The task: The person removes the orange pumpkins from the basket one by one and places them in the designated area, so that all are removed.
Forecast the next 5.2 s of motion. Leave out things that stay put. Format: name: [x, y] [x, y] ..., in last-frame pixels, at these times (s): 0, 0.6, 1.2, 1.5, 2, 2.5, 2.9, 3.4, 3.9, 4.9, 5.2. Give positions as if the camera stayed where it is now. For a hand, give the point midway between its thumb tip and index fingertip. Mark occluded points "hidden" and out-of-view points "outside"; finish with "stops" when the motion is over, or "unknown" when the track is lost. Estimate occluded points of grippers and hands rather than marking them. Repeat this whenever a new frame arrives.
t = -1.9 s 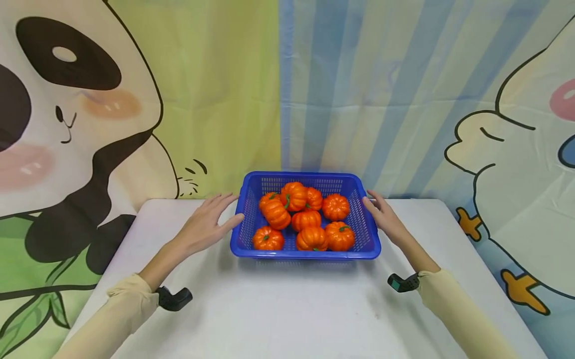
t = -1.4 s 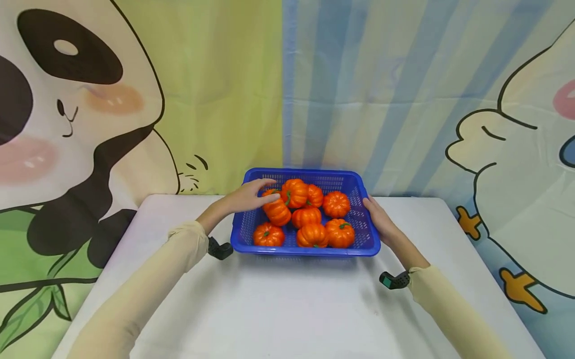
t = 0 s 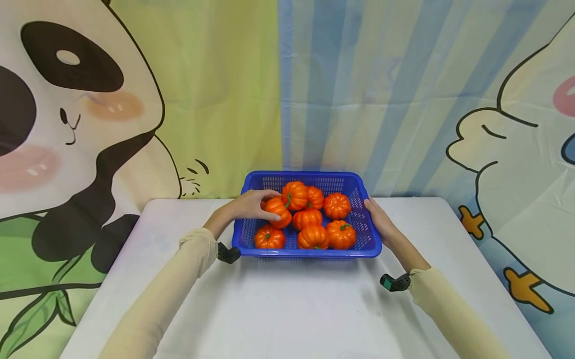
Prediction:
small orange pumpkin: [279, 213] [275, 209] [273, 205] [272, 202] [270, 202] [271, 202] [263, 200] [247, 194] [203, 206] [165, 219] [166, 219]
left hand: [279, 208] [275, 205] [271, 200] [269, 196] [267, 194] [266, 197] [258, 196] [243, 192] [197, 205] [158, 210] [177, 223]

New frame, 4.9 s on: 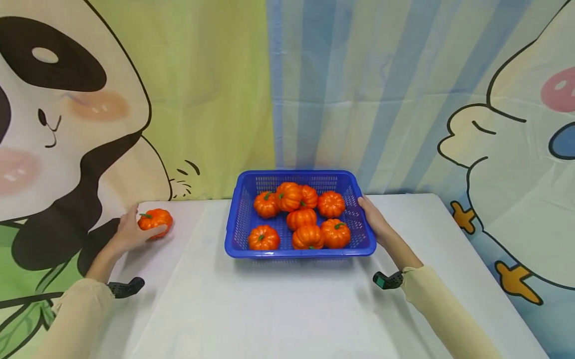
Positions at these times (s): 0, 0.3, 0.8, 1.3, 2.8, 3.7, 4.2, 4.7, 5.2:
small orange pumpkin: [331, 204] [331, 204] [331, 204] [331, 204] [331, 202] [323, 191] [279, 186] [214, 194] [194, 205]
left hand: [147, 213] [167, 226] [195, 264] [229, 265] [338, 201] [329, 190] [283, 185] [213, 189] [191, 199]

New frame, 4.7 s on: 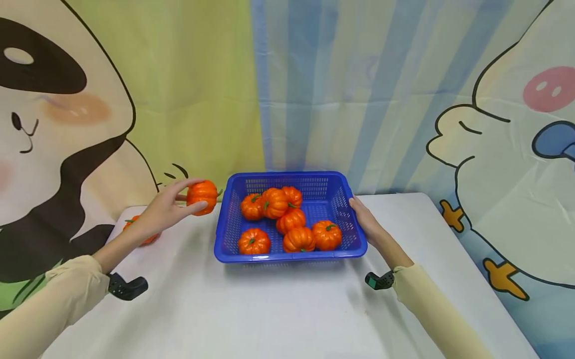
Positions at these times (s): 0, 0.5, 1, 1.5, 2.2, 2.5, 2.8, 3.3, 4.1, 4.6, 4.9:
small orange pumpkin: [202, 197] [182, 209] [171, 212] [162, 208] [164, 211] [177, 222] [179, 224] stops
left hand: [201, 193] [179, 203] [172, 206] [160, 200] [157, 210] [173, 221] [175, 224] [177, 224] [194, 230] [231, 236] [279, 229]

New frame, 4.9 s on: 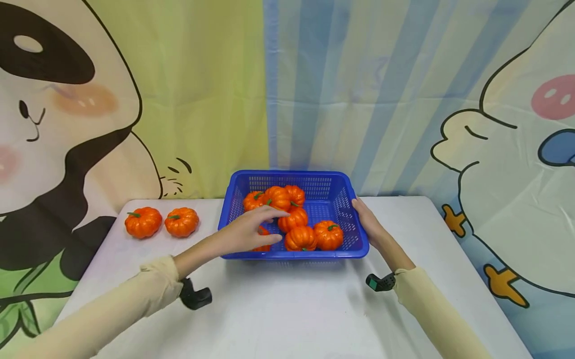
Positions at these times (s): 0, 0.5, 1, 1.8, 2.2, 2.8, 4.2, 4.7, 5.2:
small orange pumpkin: [293, 219] [296, 218] [297, 217] [305, 213] [306, 201] [189, 185] [175, 193] [184, 200] [197, 214]
left hand: [281, 227] [305, 220] [307, 222] [315, 217] [308, 198] [195, 179] [172, 185] [180, 195] [190, 211]

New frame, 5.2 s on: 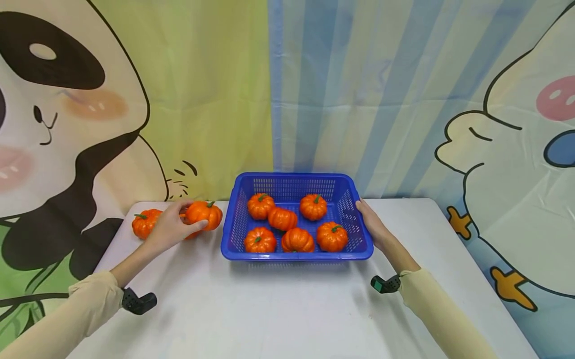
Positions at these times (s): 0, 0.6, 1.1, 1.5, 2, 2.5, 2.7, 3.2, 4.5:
small orange pumpkin: [203, 215] [215, 225] stops
small orange pumpkin: [282, 219] [282, 219] [282, 219] [282, 219] [282, 219] [282, 219] [282, 219] [284, 218] [197, 218]
left hand: [196, 212] [208, 226] [210, 222] [210, 225] [209, 241] [228, 245] [251, 236] [293, 214] [198, 211]

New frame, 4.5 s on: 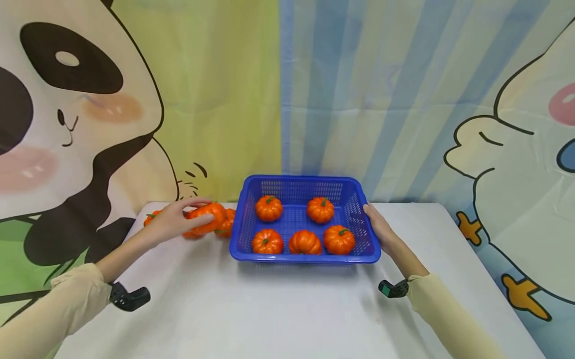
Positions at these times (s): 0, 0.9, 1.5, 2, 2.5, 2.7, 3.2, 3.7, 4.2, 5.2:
small orange pumpkin: [207, 218] [140, 248] [142, 248] [142, 248] [143, 250] [143, 250] [142, 253] [146, 257] stops
left hand: [208, 211] [139, 239] [139, 239] [138, 239] [136, 244] [136, 245] [136, 250] [135, 262] [142, 251] [171, 244]

